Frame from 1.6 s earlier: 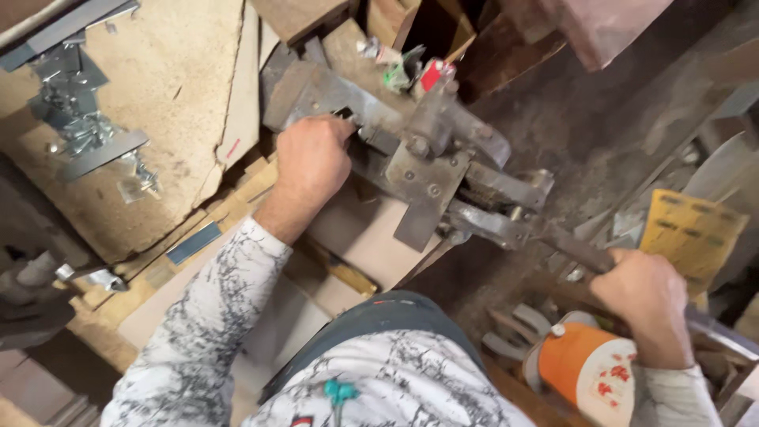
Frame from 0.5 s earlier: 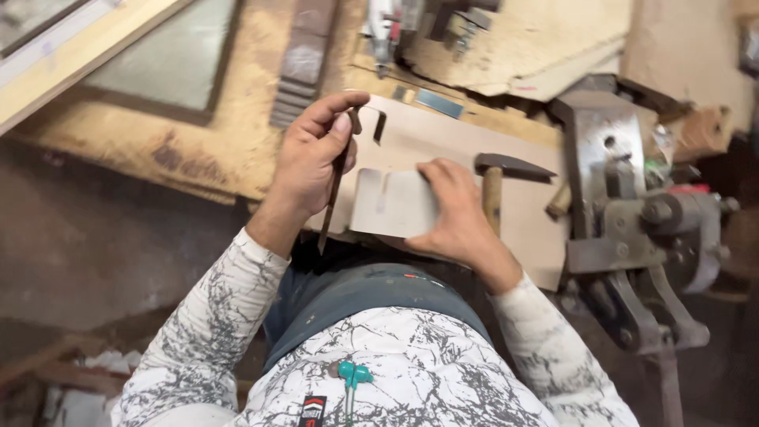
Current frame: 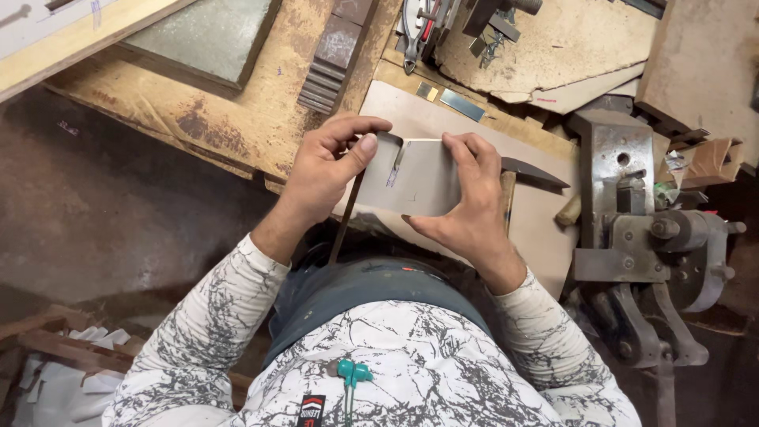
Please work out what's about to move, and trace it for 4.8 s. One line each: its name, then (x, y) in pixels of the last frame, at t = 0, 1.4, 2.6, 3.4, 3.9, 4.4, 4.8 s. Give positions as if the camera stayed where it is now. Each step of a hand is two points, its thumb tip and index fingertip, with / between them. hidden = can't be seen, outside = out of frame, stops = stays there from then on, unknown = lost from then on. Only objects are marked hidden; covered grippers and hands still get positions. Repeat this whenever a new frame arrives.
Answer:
bent steel strip: (357, 184) (388, 132) (355, 173) (353, 212) (403, 193) (349, 193) hidden
small white slotted plywood block: (409, 176) (427, 154) (325, 124) (356, 151) (363, 150) (333, 162) (318, 179)
left hand: (376, 142)/(389, 129) (384, 180)/(384, 107) (319, 162)/(314, 113) (314, 186)/(333, 149) (330, 182)/(344, 150) (322, 196)/(323, 173) (312, 208)/(319, 191)
right hand: (411, 211)/(445, 136) (424, 195)/(481, 111) (356, 141)/(379, 119) (384, 162)/(401, 136) (391, 154)/(396, 124) (356, 177)/(358, 150) (346, 187)/(343, 166)

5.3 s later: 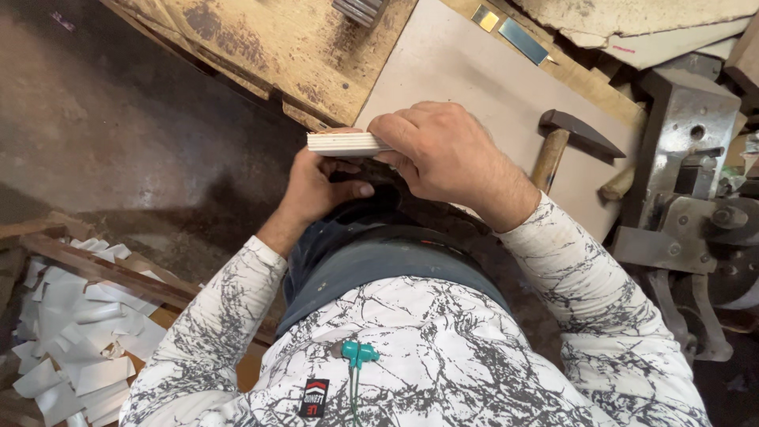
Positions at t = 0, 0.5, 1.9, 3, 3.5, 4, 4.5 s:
bent steel strip: hidden hidden hidden (402, 154) (411, 160) (420, 165) (451, 174)
small white slotted plywood block: (350, 144) (340, 148) (340, 144) (383, 161) (373, 132) (375, 157) (408, 153)
thin metal scribing tool: hidden hidden hidden hidden hidden (434, 170) (426, 185)
left hand: (368, 182)/(359, 134) (360, 159)/(354, 141) (339, 142)/(339, 136) (372, 161)/(360, 157) (352, 129)/(340, 131) (369, 154)/(363, 156) (412, 173)/(397, 132)
right hand: (386, 159)/(380, 136) (374, 160)/(370, 138) (368, 171)/(361, 121) outside outside (431, 201)/(438, 172) (425, 205)/(427, 187)

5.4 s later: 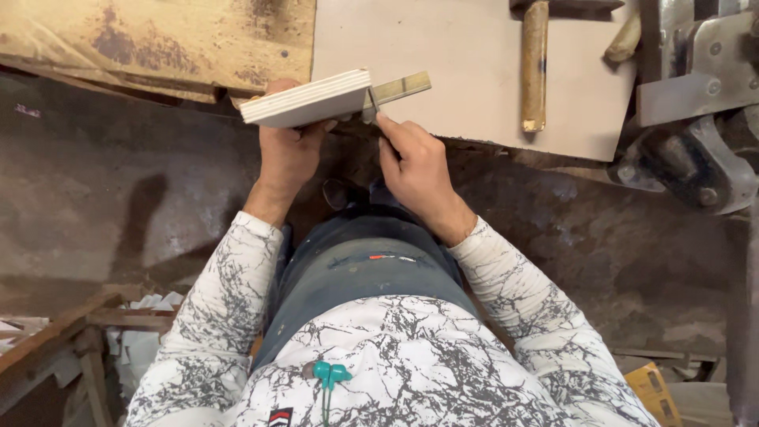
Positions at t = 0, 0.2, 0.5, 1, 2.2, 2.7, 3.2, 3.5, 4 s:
bent steel strip: (379, 94) (381, 94) (383, 90) (388, 88) (380, 125) (360, 132) (343, 129) (310, 84) outside
small white slotted plywood block: (308, 101) (305, 103) (304, 98) (307, 100) (339, 54) stops
thin metal scribing tool: (374, 107) (373, 110) (375, 110) (388, 118) hidden hidden hidden hidden outside
left hand: (334, 120)/(321, 101) (334, 117)/(319, 100) (338, 117)/(315, 98) (342, 112)/(317, 100) (345, 118)/(290, 39) (324, 107)/(307, 120) (297, 108)/(285, 108) (259, 60)/(243, 49) outside
right hand: (381, 141)/(377, 114) (379, 139)/(380, 113) (381, 152)/(377, 126) (396, 156)/(392, 131) (430, 134)/(429, 113) (415, 140)/(414, 134) (399, 160)/(400, 118) (364, 141)/(362, 107) outside

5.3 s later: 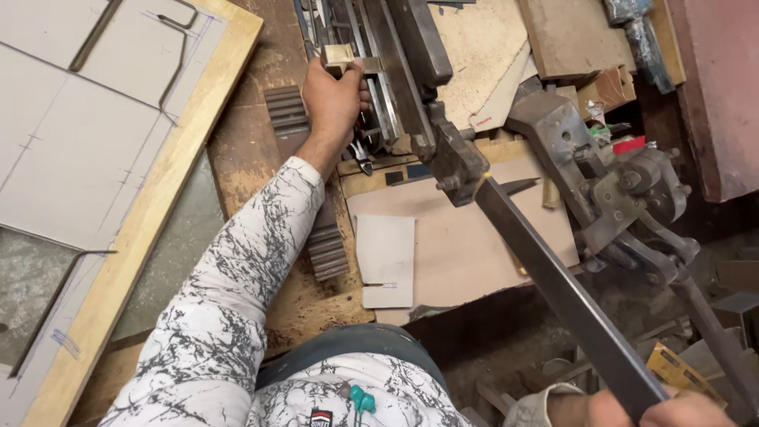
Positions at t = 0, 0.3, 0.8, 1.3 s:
bent steel strip: (353, 62) (357, 66) (362, 53) (333, 218)
long flat dark cutter lever: (569, 297) (514, 313) (512, 292) hidden
left hand: (357, 61)/(346, 65) (362, 60)/(347, 61) (361, 72)/(351, 60) (331, 228)/(310, 200)
right hand: (611, 372)/(608, 364) (592, 405)/(585, 391) outside/(569, 426) (620, 221)/(676, 182)

